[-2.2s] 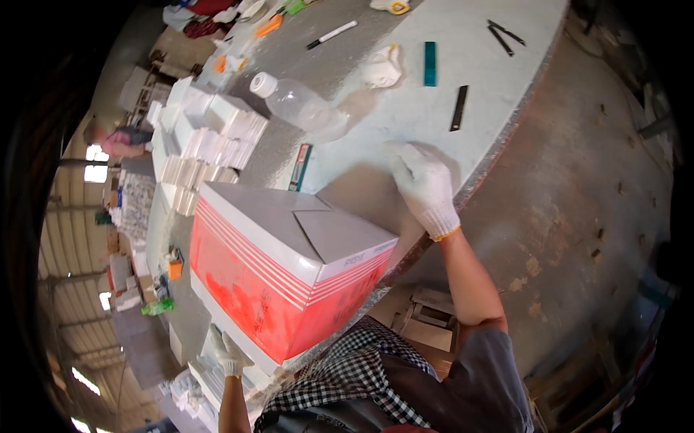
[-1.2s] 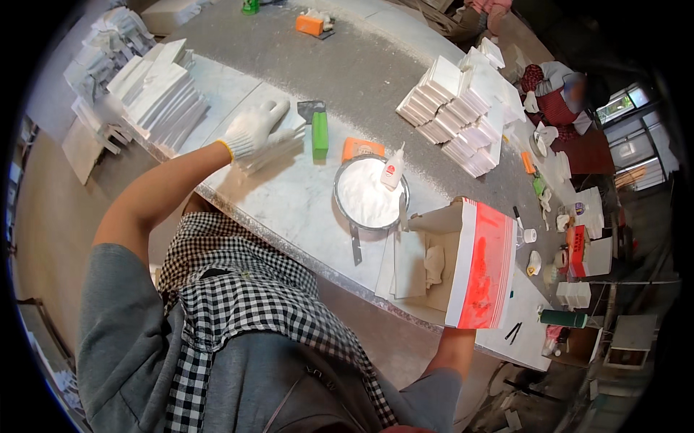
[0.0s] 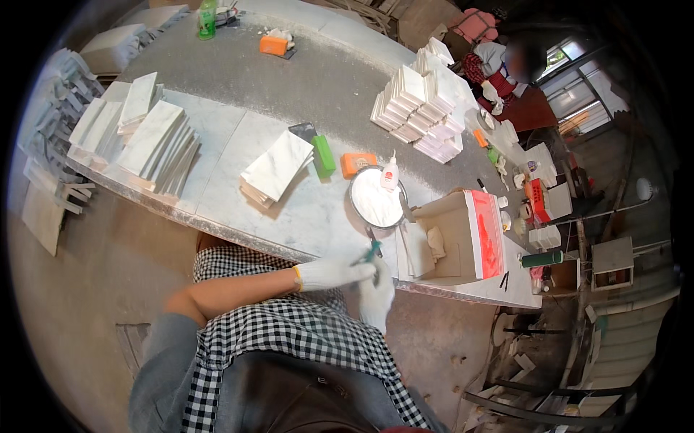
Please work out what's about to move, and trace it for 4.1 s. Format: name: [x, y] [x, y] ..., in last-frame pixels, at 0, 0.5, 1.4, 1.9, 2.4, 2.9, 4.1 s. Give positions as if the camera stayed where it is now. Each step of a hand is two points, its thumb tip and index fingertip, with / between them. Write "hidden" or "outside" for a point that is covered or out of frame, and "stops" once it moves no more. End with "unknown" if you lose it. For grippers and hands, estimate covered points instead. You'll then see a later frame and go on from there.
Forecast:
teal blade case with label: [372, 253] [309, 266] [322, 248] [323, 248] [309, 247] stops
dark utility blade: hidden hidden hidden [344, 239] [341, 234] [338, 234] [371, 206]
left hand: [367, 264]/[363, 270] [327, 241]/[330, 255] [329, 250]/[326, 264] [323, 255]/[320, 267] [315, 252]/[313, 265] [317, 258]/[315, 265] [318, 263]/[316, 267]
right hand: [361, 270]/[370, 257] [333, 220]/[334, 203] [336, 236]/[327, 240] [349, 233]/[343, 243] [355, 225]/[350, 237] [356, 226]/[355, 227] [398, 209]/[390, 209]

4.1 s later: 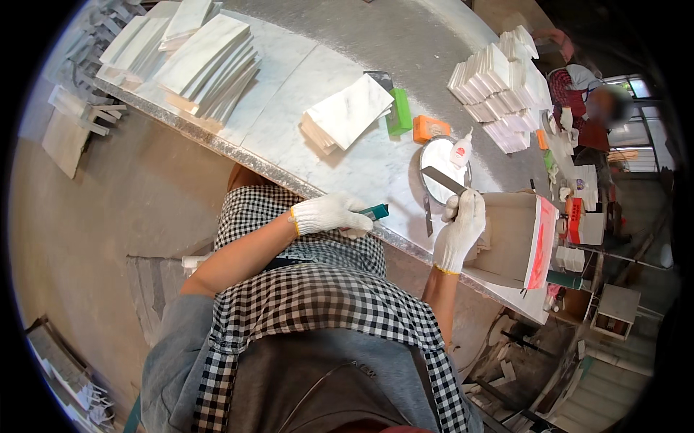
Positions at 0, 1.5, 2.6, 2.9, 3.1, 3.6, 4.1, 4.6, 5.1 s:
teal blade case with label: [371, 214] [381, 208] [373, 211] [408, 257] [450, 293] hidden hidden hidden [428, 268]
dark utility blade: [444, 181] [457, 143] stops
left hand: [372, 227]/[367, 230] [382, 207]/[375, 224] [376, 214]/[367, 224] [369, 193]/[362, 210] [367, 191]/[359, 206] [363, 198]/[357, 210] [364, 182]/[363, 181] [374, 190]/[373, 188] [377, 191]/[374, 191]
right hand: [469, 192]/[460, 189] [407, 171]/[400, 154] [377, 202]/[372, 200] [419, 254]/[411, 255] [461, 290]/[454, 292] [481, 277]/[482, 273] [474, 283]/[486, 287] [471, 288]/[469, 291] [418, 291]/[420, 291]

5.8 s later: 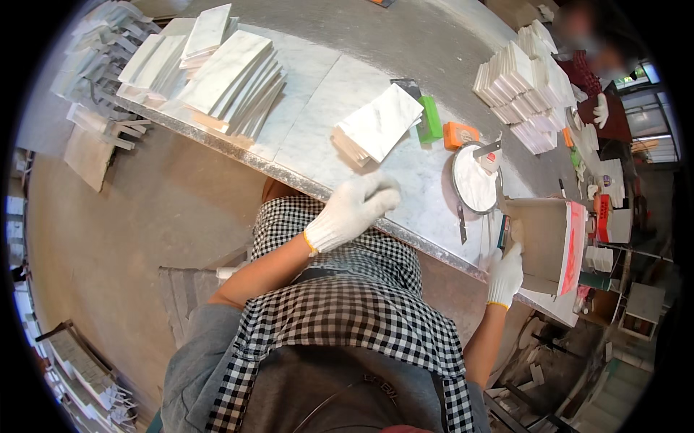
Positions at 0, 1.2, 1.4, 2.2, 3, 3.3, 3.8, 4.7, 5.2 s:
white marble tile: [381, 121] [394, 138] [390, 152] [379, 186] [359, 207] [267, 110] [211, 62] [225, 64] [225, 64]
white marble tile: hidden [378, 123] [378, 123] [378, 123] [378, 123] [378, 123] [378, 123] [378, 123] [394, 119]
left hand: [392, 194]/[393, 189] [359, 165]/[361, 155] [360, 158]/[362, 151] [363, 151]/[367, 153] [351, 156]/[363, 163] [256, 71]/[259, 78] [221, 31]/[209, 40] [317, 93]/[310, 78] [384, 120]/[368, 115]
right hand: [499, 248]/[508, 252] [403, 165]/[394, 173] [397, 187]/[388, 190] [385, 220]/[378, 218] [407, 156]/[403, 158] [434, 179]/[421, 168] [408, 197]/[409, 204] [395, 175]/[386, 174] [385, 151]/[379, 145]

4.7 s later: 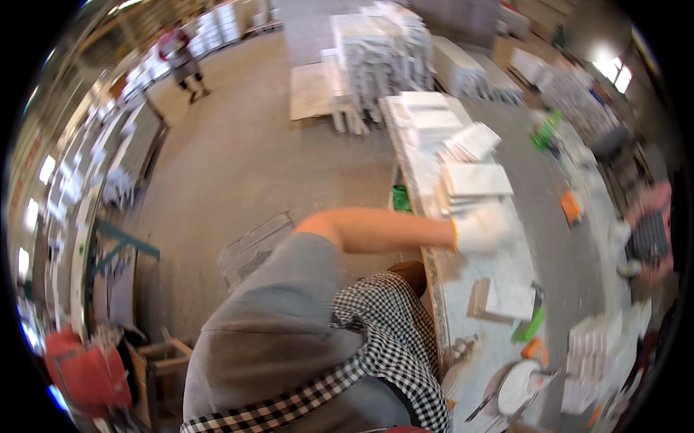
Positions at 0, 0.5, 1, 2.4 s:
white marble tile: [510, 299] [516, 304] [500, 303] [479, 323]
left hand: [497, 248]/[501, 236] [507, 301]/[502, 289] [483, 306]/[486, 298] [490, 293]/[485, 305]
right hand: [480, 339]/[475, 334] [491, 319]/[491, 313] [487, 325]/[490, 320] [465, 342]/[466, 333]

